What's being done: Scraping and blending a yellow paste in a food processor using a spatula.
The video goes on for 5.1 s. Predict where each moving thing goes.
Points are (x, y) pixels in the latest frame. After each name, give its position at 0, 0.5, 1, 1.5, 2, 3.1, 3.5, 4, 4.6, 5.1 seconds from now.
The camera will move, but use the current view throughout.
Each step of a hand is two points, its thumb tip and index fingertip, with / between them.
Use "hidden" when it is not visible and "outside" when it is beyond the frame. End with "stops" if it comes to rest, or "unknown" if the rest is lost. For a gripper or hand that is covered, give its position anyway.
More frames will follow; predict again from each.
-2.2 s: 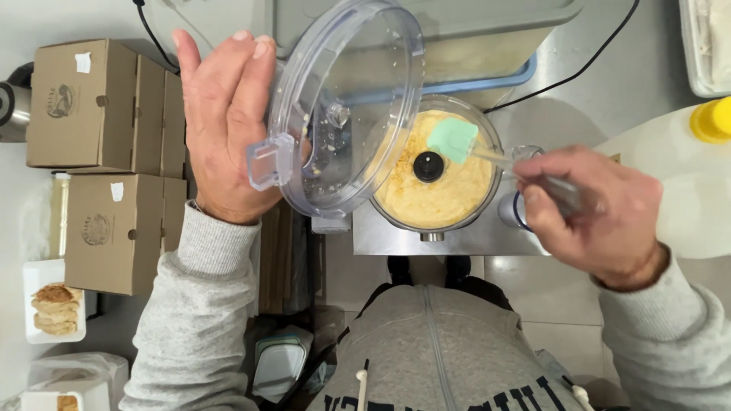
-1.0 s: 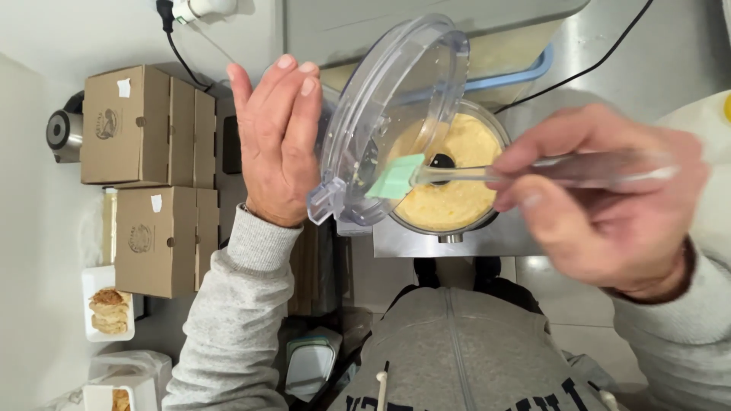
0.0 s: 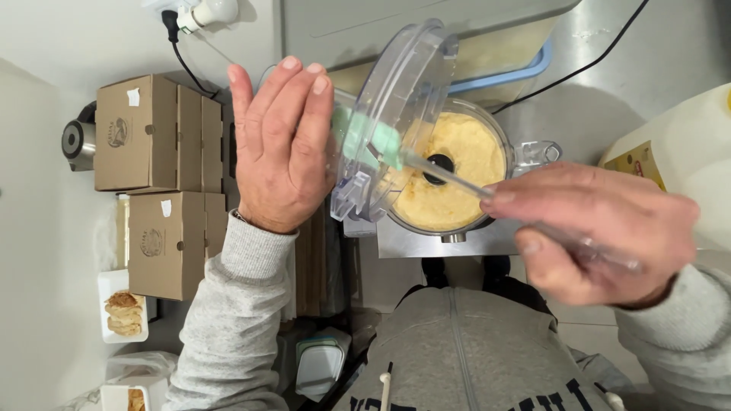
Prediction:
clear food processor lid: (383, 121) (386, 112) (383, 114) (379, 117) (377, 118) (385, 127) (383, 127) (381, 131) (373, 132) (366, 132)
green spatula with clear handle: (471, 190) (490, 172) (489, 200) (507, 216) (538, 190) (483, 182) (459, 172) (452, 171) (461, 207) (527, 214)
left hand: (306, 111)/(320, 78) (321, 109)/(323, 68) (321, 108)/(314, 71) (306, 110)/(312, 72) (335, 119)/(305, 68) (354, 134)/(321, 72) (344, 133)/(320, 74) (340, 134)/(319, 72) (316, 138)/(317, 75) (320, 139)/(306, 79)
right hand: (510, 242)/(500, 219) (564, 187)/(539, 172) (561, 225)/(545, 190) (563, 251)/(553, 223) (612, 249)/(600, 211) (526, 209)/(514, 175) (500, 187)/(491, 158) (487, 193)/(478, 160) (463, 225)/(465, 193) (537, 272)/(522, 218)

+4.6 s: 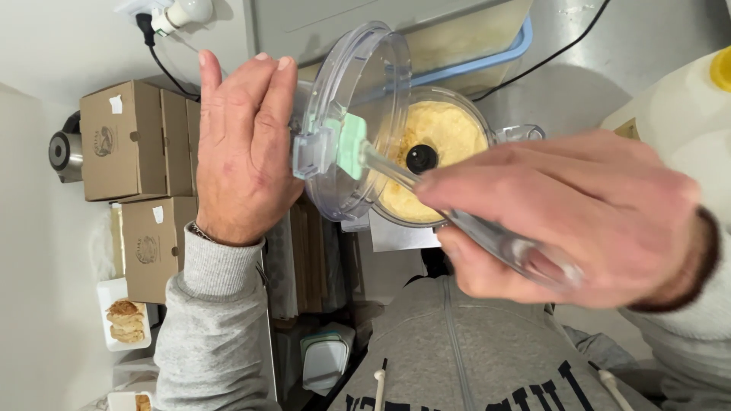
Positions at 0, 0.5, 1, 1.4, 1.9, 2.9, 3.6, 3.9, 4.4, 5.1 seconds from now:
green spatula with clear handle: (432, 196) (506, 200) (493, 146) (486, 124) (510, 135) (446, 208) (494, 194) (503, 187) (529, 151) (563, 121)
left hand: (293, 133)/(282, 67) (298, 133)/(273, 72) (281, 142)/(274, 59) (297, 137)/(281, 63) (305, 138)/(284, 67) (296, 147)/(288, 67) (308, 152)/(288, 62) (306, 150)/(282, 64) (287, 138)/(293, 71) (295, 125)/(306, 84)
right hand: (436, 215)/(433, 183) (519, 259)/(499, 204) (532, 191)/(518, 146) (575, 129)/(539, 112) (590, 138)/(571, 123) (492, 233)/(482, 211) (545, 274)/(519, 227) (561, 223)/(549, 181) (695, 219)/(654, 179) outside/(678, 134)

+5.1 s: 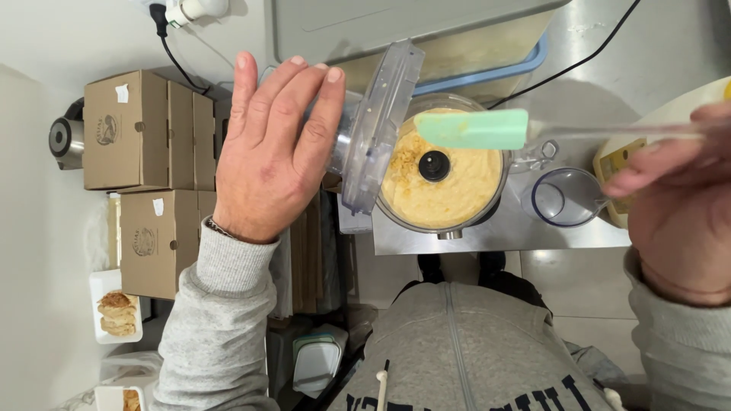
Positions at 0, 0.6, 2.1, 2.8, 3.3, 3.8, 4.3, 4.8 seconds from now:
clear food processor lid: (372, 128) (340, 121) (336, 158) (337, 152) (378, 142) (366, 128) (409, 148) (405, 128)
green spatula with clear handle: (571, 131) (523, 163) (558, 160) (460, 195) (438, 267) (463, 281) (432, 226) (468, 206)
left hand: (312, 118)/(329, 77) (309, 124)/(260, 73) (319, 168)/(269, 114) (327, 166)/(285, 114) (375, 168)/(309, 115) (367, 138)/(283, 107) (339, 150)/(322, 136) (329, 128)/(323, 122)
right hand: outside/(682, 149) (573, 176)/(563, 154) outside/(677, 194) (516, 224)/(507, 192) (509, 327)/(484, 300) (545, 315)/(537, 293) (457, 276)/(448, 229) (570, 222)/(519, 210)

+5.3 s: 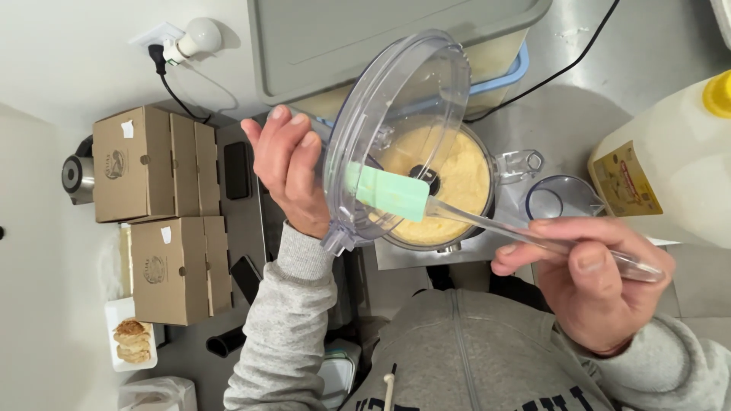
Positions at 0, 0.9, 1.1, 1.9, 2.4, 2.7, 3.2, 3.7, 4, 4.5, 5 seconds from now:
clear food processor lid: (389, 139) (379, 136) (380, 140) (374, 132) (374, 128) (373, 124) (367, 121) (370, 130) (377, 136) (378, 144) (368, 142)
green spatula with clear handle: (485, 225) (496, 256) (480, 276) (479, 260) (470, 278) (473, 259) (463, 267) (495, 230) (494, 225) (508, 236) (507, 214)
left hand: (329, 142)/(312, 140) (355, 136)/(302, 132) (353, 141)/(304, 137) (349, 134)/(299, 133) (344, 131)/(299, 130) (341, 135)/(298, 127) (341, 134)/(293, 126) (339, 137)/(294, 131) (336, 140)/(300, 133) (346, 143)/(300, 138) (352, 151)/(302, 125)
right hand: (592, 249)/(546, 228) (598, 278)/(561, 255) (547, 301)/(522, 273) (532, 280)/(515, 260) (516, 309)/(504, 290) (514, 282)/(506, 266) (491, 298)/(486, 280) (536, 261)/(526, 234) (540, 262)/(524, 244) (553, 255)/(527, 230) (562, 243)/(546, 212)

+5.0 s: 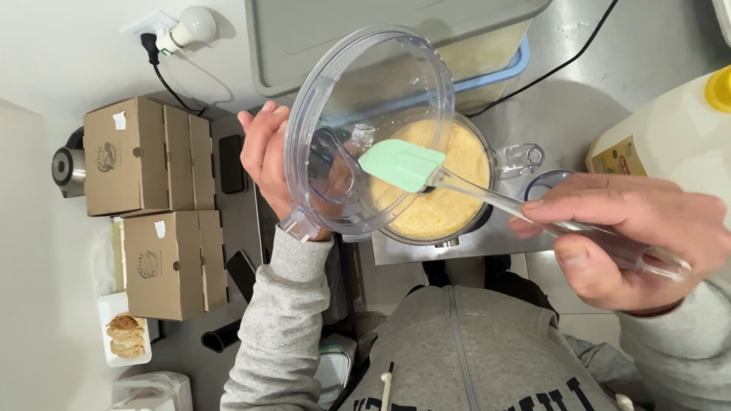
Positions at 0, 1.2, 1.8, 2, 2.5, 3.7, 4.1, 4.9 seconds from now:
clear food processor lid: (365, 134) (377, 145) (360, 139) (363, 143) (359, 142) (336, 129) (325, 136) (295, 139)
green spatula with clear handle: (508, 205) (504, 182) (473, 154) (448, 155) (464, 146) (491, 143) (507, 124) (509, 168)
left hand: (349, 143)/(299, 116) (301, 142)/(297, 135) (298, 125)/(292, 123) (298, 127)/(302, 124) (296, 123)/(295, 125) (274, 125)/(265, 118) (294, 129)/(244, 131) (303, 150)/(223, 131)
right hand: (564, 234)/(548, 203) (542, 186)/(526, 179) (500, 143)/(486, 137) (463, 150)/(457, 145) (476, 138)/(474, 128) (498, 150)/(495, 139) (567, 95)/(536, 105) (520, 175)/(522, 166)

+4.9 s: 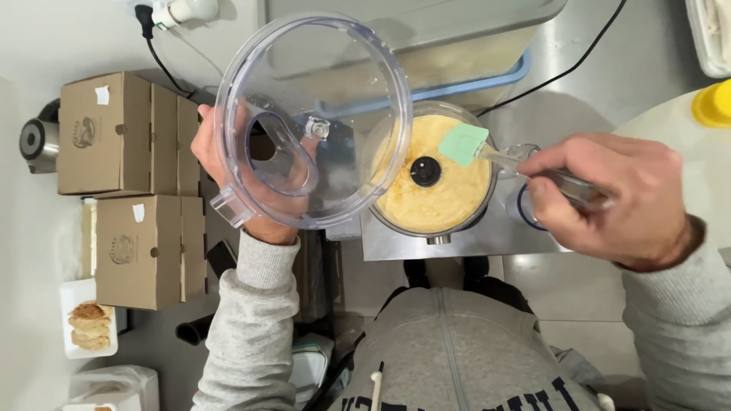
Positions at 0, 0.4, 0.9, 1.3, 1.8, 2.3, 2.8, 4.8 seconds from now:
clear food processor lid: (311, 123) (324, 137) (328, 141) (338, 170) (344, 177) (349, 174) (354, 177) hidden
green spatula with clear handle: (520, 168) (524, 195) (561, 201) (590, 163) (420, 184) (472, 204) (491, 201) (566, 214)
left hand: (316, 137)/(240, 107) (331, 152)/(255, 114) (329, 163)/(258, 108) (325, 184)/(283, 131) (321, 187)/(274, 128) (314, 188)/(283, 128) (316, 190)/(295, 122) unknown
right hand: (530, 175)/(532, 167) (551, 203)/(547, 191) (632, 234)/(622, 214) outside/(679, 190) (472, 221)/(451, 205) (501, 235)/(490, 213) (518, 214)/(511, 198) (662, 234)/(630, 220)

